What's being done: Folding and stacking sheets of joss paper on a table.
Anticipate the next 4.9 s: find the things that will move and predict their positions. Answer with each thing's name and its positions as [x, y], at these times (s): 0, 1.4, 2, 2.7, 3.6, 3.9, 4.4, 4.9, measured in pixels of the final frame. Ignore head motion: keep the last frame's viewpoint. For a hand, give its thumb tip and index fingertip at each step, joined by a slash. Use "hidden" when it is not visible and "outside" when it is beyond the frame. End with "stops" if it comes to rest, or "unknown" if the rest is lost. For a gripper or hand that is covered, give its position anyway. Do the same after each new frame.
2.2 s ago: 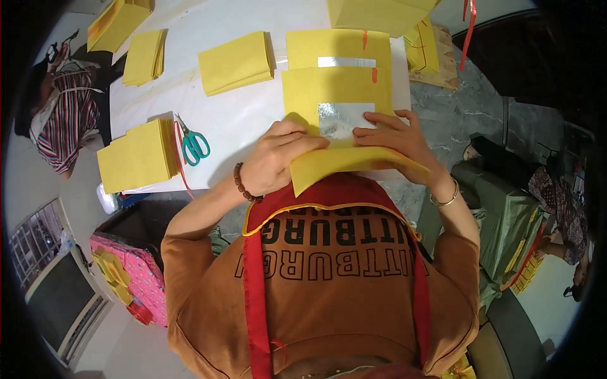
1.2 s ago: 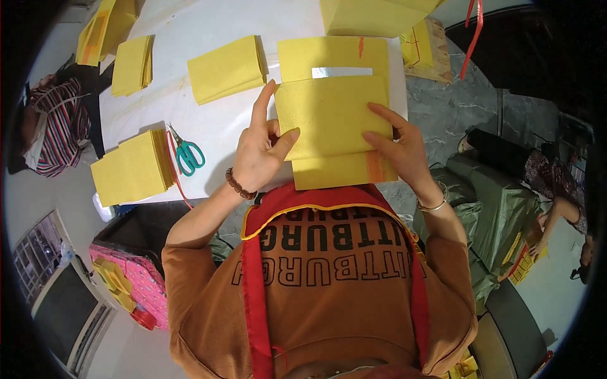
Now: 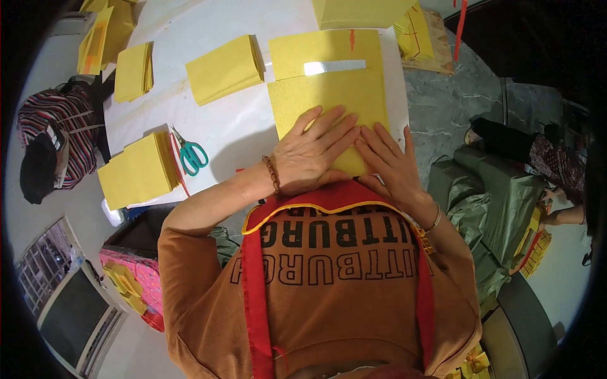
yellow joss paper sheets with silver foil: [327, 110] [223, 65] [225, 66] [218, 65] stops
yellow joss paper sheets with silver foil: hidden [336, 95] [336, 95] [331, 96] [331, 90] [335, 89] [337, 140] [337, 110]
left hand: [342, 175]/[355, 128] [232, 80]/[237, 59] [235, 93]/[237, 61] [336, 167]/[342, 149] [333, 127]/[334, 131] [308, 142]/[322, 108] [298, 174]/[312, 160] [305, 124]/[303, 127]
right hand: [362, 175]/[359, 142] [384, 129]/[380, 112] [384, 133]/[378, 113] [394, 121]/[372, 120] [382, 127]/[373, 114] [379, 120]/[374, 106] [371, 180]/[347, 158] [370, 125]/[370, 102]

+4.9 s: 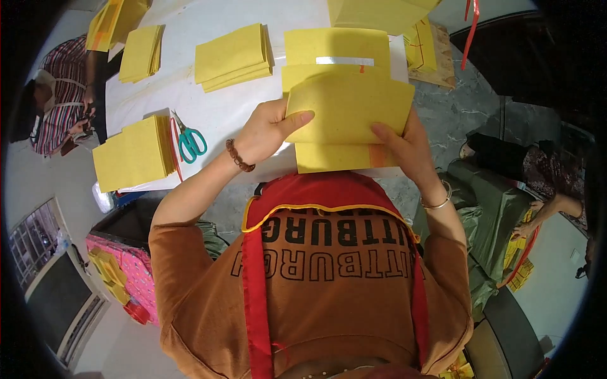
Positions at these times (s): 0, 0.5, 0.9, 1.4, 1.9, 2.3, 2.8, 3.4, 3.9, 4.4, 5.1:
yellow joss paper sheets with silver foil: [345, 107] [338, 103] [335, 101] [336, 101] [335, 100] [335, 101] [337, 98] [224, 48] [231, 50] [225, 47] [225, 47]
left hand: [314, 116]/[310, 120] [306, 109]/[305, 103] [306, 103]/[301, 81] [302, 112]/[278, 72] [349, 124]/[362, 94] [346, 128]/[358, 96] [342, 128]/[359, 98] [221, 62]/[236, 41] [240, 80]/[244, 50] [269, 86]/[279, 53] [345, 152]/[343, 144]
right hand: [378, 123]/[378, 102] [369, 126]/[367, 103] [367, 119]/[366, 100] [365, 116]/[365, 97] [365, 117]/[365, 98] [353, 159]/[360, 127] [397, 134]/[399, 105] [381, 140]/[377, 127] [382, 141]/[378, 127] [395, 133]/[380, 124] [407, 125]/[379, 124]

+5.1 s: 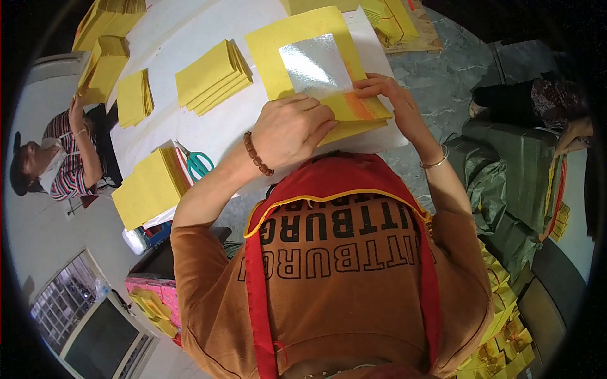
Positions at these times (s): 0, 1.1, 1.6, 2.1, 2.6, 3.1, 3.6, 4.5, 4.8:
yellow joss paper sheets with silver foil: [315, 74] [314, 73] [316, 73] [328, 116] [324, 89] [319, 89] stops
left hand: [330, 128]/[326, 120] [321, 114]/[320, 118] [299, 125]/[309, 99] [301, 159]/[316, 142] [296, 104]/[296, 107] [288, 99]/[289, 107] [281, 94]/[273, 85] [347, 128]/[342, 81] [337, 126]/[337, 89]
right hand: [385, 84]/[360, 94] [384, 91]/[361, 89] [366, 103]/[357, 85] [373, 144]/[355, 133] [361, 106]/[356, 95] [353, 96]/[351, 75] [353, 94]/[353, 75] [352, 151]/[345, 117] [356, 141]/[348, 115]

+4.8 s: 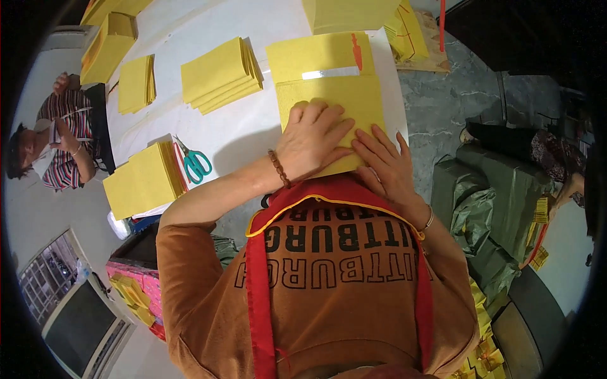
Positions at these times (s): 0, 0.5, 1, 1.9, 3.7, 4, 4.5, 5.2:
yellow joss paper sheets with silver foil: [330, 113] [316, 99] [222, 70] [214, 69] stops
yellow joss paper sheets with silver foil: hidden hidden [331, 99] [331, 99] [329, 93] [337, 116] [332, 137] [330, 109]
left hand: [344, 152]/[350, 115] [302, 115]/[319, 85] [224, 90]/[233, 69] [255, 102]/[263, 73] [306, 158]/[322, 129] [303, 158]/[323, 144] [305, 179]/[317, 160] [299, 107]/[301, 108]
right hand: [359, 168]/[355, 142] [408, 130]/[395, 117] [400, 134]/[390, 125] [395, 121]/[379, 118] [375, 130]/[373, 116] [371, 145]/[366, 128] [367, 172]/[358, 155] [366, 128]/[364, 106]

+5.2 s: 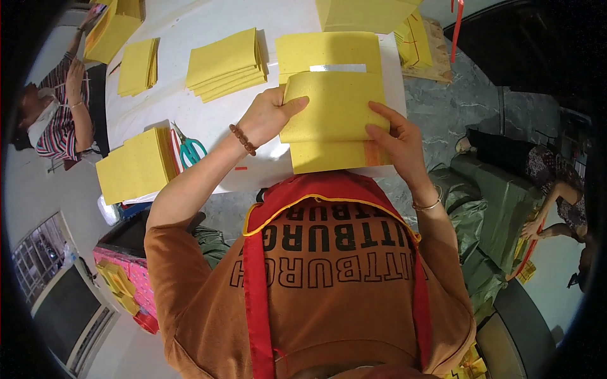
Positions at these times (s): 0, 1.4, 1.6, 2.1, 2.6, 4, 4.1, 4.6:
yellow joss paper sheets with silver foil: [335, 107] [330, 110] [334, 108] [257, 42] [230, 63] [218, 56] stops
left hand: [305, 101]/[306, 103] [349, 154]/[353, 114] [342, 148]/[353, 114] [241, 63]/[259, 32] [235, 87]/[240, 60] [341, 158]/[337, 153] [340, 152]/[337, 147] [338, 136]/[332, 137]
right hand: [369, 128]/[369, 106] [361, 162]/[356, 144] [366, 158]/[361, 140] [406, 136]/[409, 100] [385, 137]/[381, 118] [396, 117]/[375, 118] stops

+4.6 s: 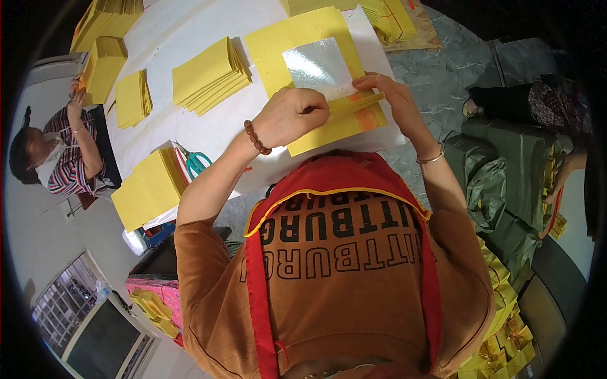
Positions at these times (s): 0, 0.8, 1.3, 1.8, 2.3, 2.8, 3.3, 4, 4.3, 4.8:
yellow joss paper sheets with silver foil: [314, 73] [325, 96] [327, 86] [320, 85] [319, 85] [317, 86] [314, 88] [244, 49] [202, 68] [215, 72]
left hand: [324, 114]/[320, 117] [294, 134]/[311, 121] [292, 103]/[289, 102] [289, 91]/[285, 72] [279, 83]/[265, 64] [345, 110]/[340, 69] [342, 115]/[337, 71] [242, 71]/[254, 39] [203, 77]/[211, 54] [229, 98]/[230, 66]
right hand: [378, 82]/[359, 89] [368, 114]/[356, 97] [355, 105]/[347, 95] [350, 91]/[350, 65] [349, 87]/[350, 63] [348, 89]/[348, 66] [356, 135]/[353, 102] [412, 93]/[395, 74] [407, 89]/[391, 71] [394, 90]/[381, 80]

